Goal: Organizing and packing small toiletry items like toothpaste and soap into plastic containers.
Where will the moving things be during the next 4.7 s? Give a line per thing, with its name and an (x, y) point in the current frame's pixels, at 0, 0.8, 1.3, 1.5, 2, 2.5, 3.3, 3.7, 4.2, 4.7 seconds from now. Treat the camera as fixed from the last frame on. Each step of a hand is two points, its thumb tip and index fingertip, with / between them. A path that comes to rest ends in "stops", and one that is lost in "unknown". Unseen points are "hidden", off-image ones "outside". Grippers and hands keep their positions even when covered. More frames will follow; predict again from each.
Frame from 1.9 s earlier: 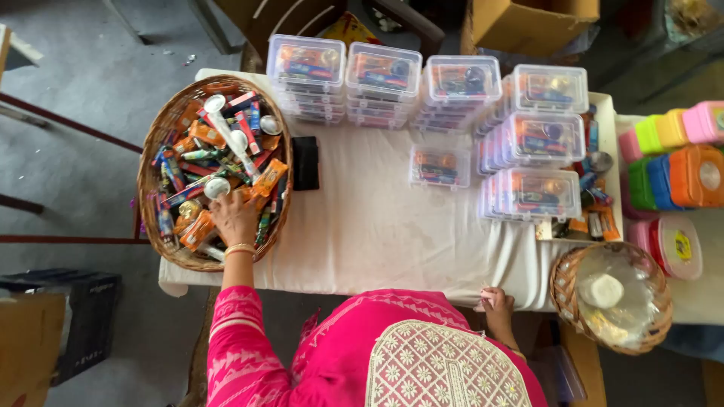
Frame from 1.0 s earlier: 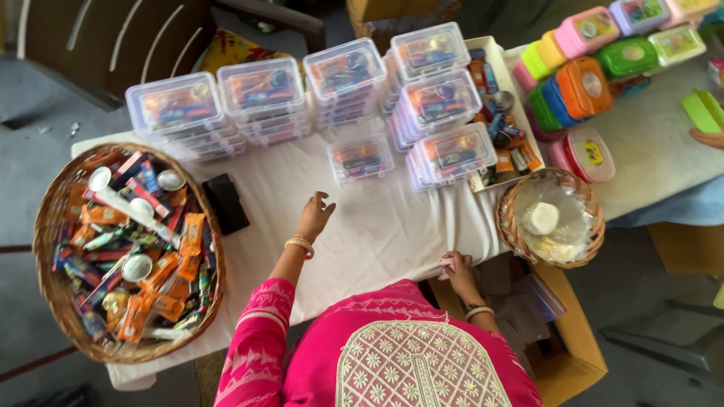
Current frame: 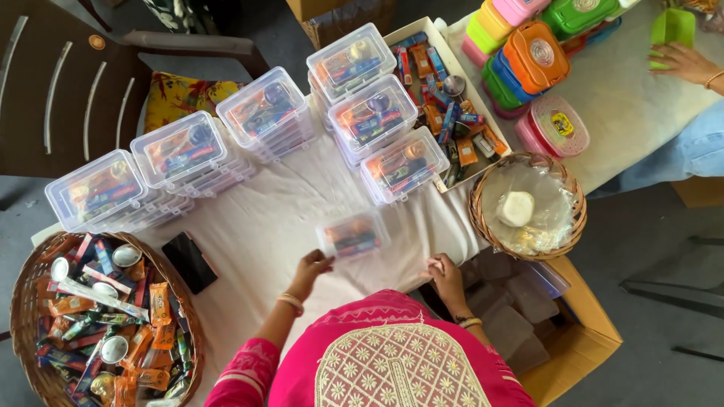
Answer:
clear plastic box filled with toiletries: (353, 236) (412, 209) (414, 221) stops
small pink cloth: (433, 267) (408, 233) (384, 272) (395, 266) (396, 270) (393, 279) (329, 272) (282, 258) (281, 245) (286, 244)
left hand: (331, 258)/(331, 260) (337, 290)/(338, 268) (256, 355)/(239, 338) (218, 373)/(214, 366) (158, 359)/(145, 358) (151, 354)/(147, 359) (297, 295)/(294, 281) (298, 301)/(283, 275) stops
right hand: (430, 265)/(429, 259) (410, 240)/(403, 221) (385, 278)/(374, 267) (397, 273)/(386, 261) (394, 270)/(389, 261) (391, 257)/(394, 245) (340, 285)/(326, 269) (288, 268)/(277, 262) (289, 267)/(272, 247) (290, 272)/(279, 246)

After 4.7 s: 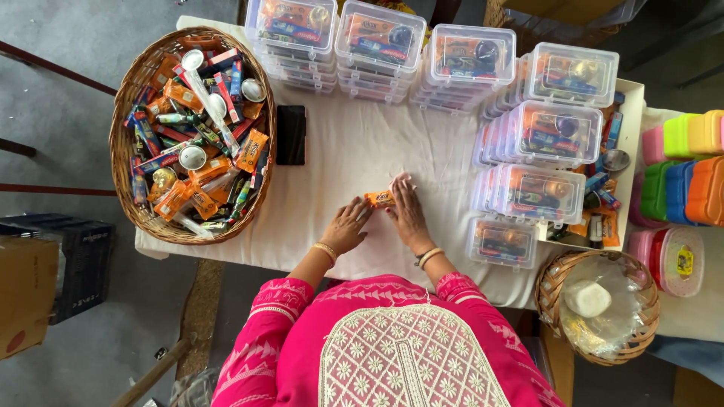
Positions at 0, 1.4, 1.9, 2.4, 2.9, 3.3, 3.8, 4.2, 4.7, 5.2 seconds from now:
orange soap packet: (381, 199) (386, 162) stops
small dark green bottle: (240, 201) (240, 201) (240, 201) (239, 212) (208, 225) (329, 234) (382, 258) (392, 242) (394, 179) (393, 184)
small pink cloth: (402, 183) (409, 229) (409, 230) (412, 231) (413, 237) (397, 230) (408, 240) (416, 249) (427, 259) (430, 264)
left hand: (364, 234)/(370, 207) (364, 244)/(364, 218) (282, 276)/(266, 251) (238, 227)/(231, 222) (214, 227)/(202, 223) (319, 232)/(318, 222) (375, 253)/(373, 244) (376, 238)/(372, 232) (380, 197)/(371, 179) (234, 182)/(235, 178)
right hand: (384, 207)/(394, 180) (403, 252)/(403, 231) (404, 252)/(403, 231) (405, 254)/(404, 233) (410, 251)/(408, 238) (403, 232)/(400, 223) (376, 268)/(373, 266) (401, 252)/(403, 255) (429, 255)/(434, 245) (430, 261)/(434, 250)

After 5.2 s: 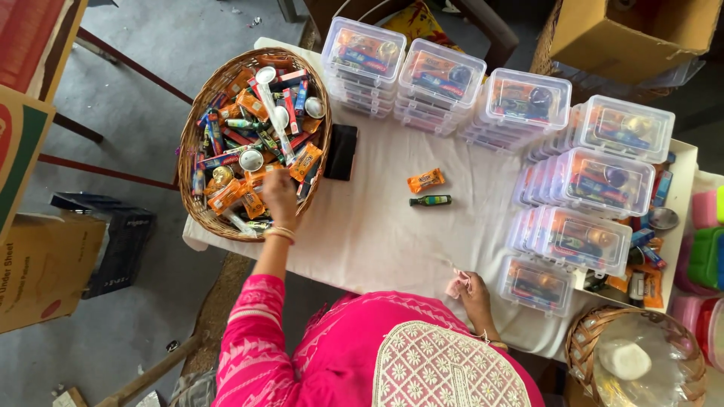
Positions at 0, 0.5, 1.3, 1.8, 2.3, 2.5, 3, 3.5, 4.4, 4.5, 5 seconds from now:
small pink cloth: (457, 285) (459, 282) (438, 234) (410, 212) (416, 225) (418, 226) (457, 245) (466, 262) stops
left hand: (287, 175)/(289, 171) (259, 163)/(250, 157) (400, 231)/(397, 212) (399, 234)/(395, 219) (394, 234)/(399, 217) (398, 234)/(400, 215) (397, 232)/(398, 204) (324, 189)/(326, 191) (285, 172)/(277, 163) (290, 171)/(285, 159) (297, 171)/(288, 163)
right hand: (458, 282)/(463, 271) (459, 280)/(463, 269) (450, 233)/(442, 222) (401, 236)/(397, 215) (415, 250)/(403, 234) (415, 252)/(404, 238) (447, 265)/(451, 244) (455, 283)/(460, 263) stops

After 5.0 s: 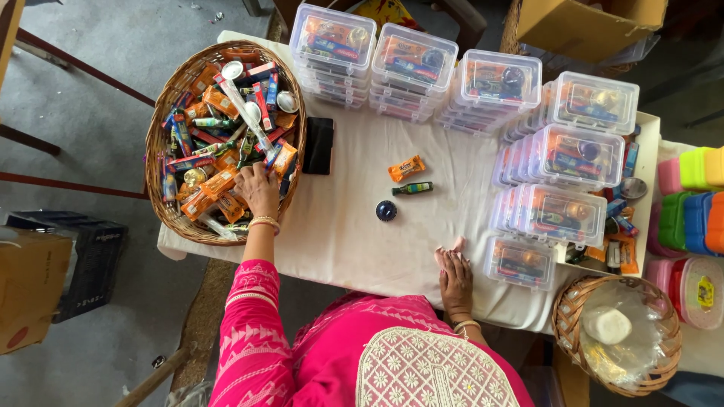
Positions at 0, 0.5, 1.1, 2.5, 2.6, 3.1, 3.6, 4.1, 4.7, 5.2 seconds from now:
small red and blue toothpaste box: hidden (265, 155) (338, 216) (376, 202) (376, 192) (384, 181) (399, 217) (413, 255) (395, 166) (395, 166)
small pink cloth: (449, 250) (449, 252) (450, 255) (466, 257) (466, 243) (447, 247) (435, 221) (431, 221) (426, 220) (421, 195)
left hand: (273, 173)/(263, 166) (266, 176)/(257, 171) (324, 232)/(320, 223) (366, 214)/(359, 212) (364, 204)/(361, 201) (379, 205)/(378, 193) (409, 235)/(412, 230) (400, 251)/(401, 251) (389, 217)/(395, 203) (397, 216)/(399, 195)
right hand: (443, 270)/(446, 251) (443, 272)/(447, 252) (445, 271)/(446, 255) (461, 258)/(464, 250) (456, 250)/(464, 236) (449, 261)/(442, 245) (422, 252)/(430, 225) (428, 267)/(434, 263) (418, 244)/(417, 223) (416, 211)/(415, 195)

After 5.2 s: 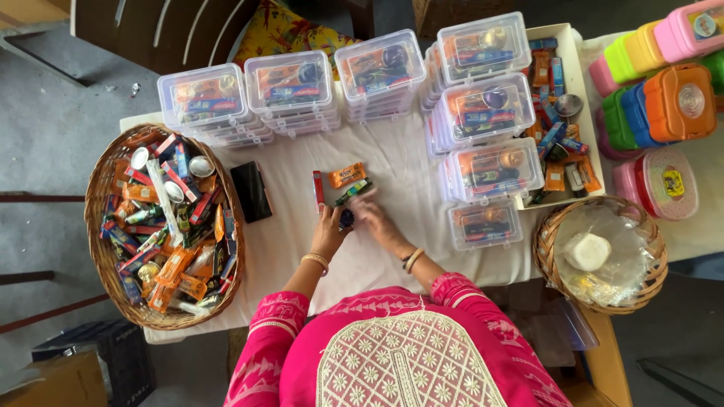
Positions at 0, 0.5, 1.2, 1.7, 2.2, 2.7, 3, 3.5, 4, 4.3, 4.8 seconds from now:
small pink cloth: (362, 201) (367, 224) (524, 266) (508, 270) (483, 233) hidden hidden hidden (578, 288) (590, 284) (533, 273)
white rounded block: (588, 252) (588, 252) (588, 252) (588, 252) (588, 252) (588, 252) (588, 252) (594, 247) (600, 245) (615, 244) (599, 247)
small clear plastic bag: hidden hidden hidden hidden hidden hidden hidden hidden hidden (573, 244) (529, 229)
left hand: (350, 229)/(344, 209) (356, 224)/(347, 204) (364, 225)/(356, 201) (359, 243)/(356, 218) (357, 254)/(363, 231) (357, 249)/(362, 228) (370, 240)/(374, 233) (533, 258)/(541, 253) (543, 262)/(551, 238) (554, 250)/(568, 229) (511, 236)/(518, 220)
right hand: (364, 219)/(355, 205) (372, 248)/(358, 235) (520, 280)/(523, 271) (512, 267)/(516, 270) (482, 244)/(482, 226) (483, 288)/(482, 289) (562, 286)/(570, 285) (569, 253)/(621, 239) (584, 249)/(623, 241) (604, 248)/(644, 244) (556, 231)/(559, 220)

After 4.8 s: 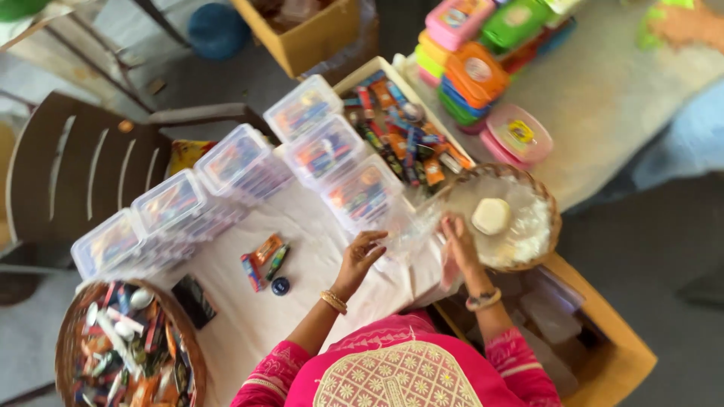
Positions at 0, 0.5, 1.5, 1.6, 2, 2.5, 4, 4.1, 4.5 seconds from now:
small dark green bottle: (276, 261) (276, 261) (276, 261) (276, 261) (276, 261) (276, 261) hidden hidden (291, 271)
small pink cloth: (449, 268) (371, 322) (331, 302) (329, 308) (326, 313) (322, 326) hidden hidden (301, 262)
small clear plastic bag: (412, 234) (331, 303) (287, 303) (283, 306) (290, 318) (292, 309) (283, 312) stops
left hand: (383, 249)/(385, 233) (311, 309)/(307, 305) (263, 327)/(254, 309) (257, 324)/(248, 309) (260, 326)/(259, 316) (265, 330)/(256, 319) (281, 351)/(283, 330) (281, 351)/(283, 330) (281, 341)/(280, 328)
right hand: (444, 223)/(449, 212) (345, 290)/(341, 277) (306, 278)/(307, 276) (304, 285)/(306, 286) (300, 298)/(301, 289) (299, 300)/(301, 302) (279, 283)/(267, 280) (285, 279)/(277, 272) (291, 259)/(301, 265)

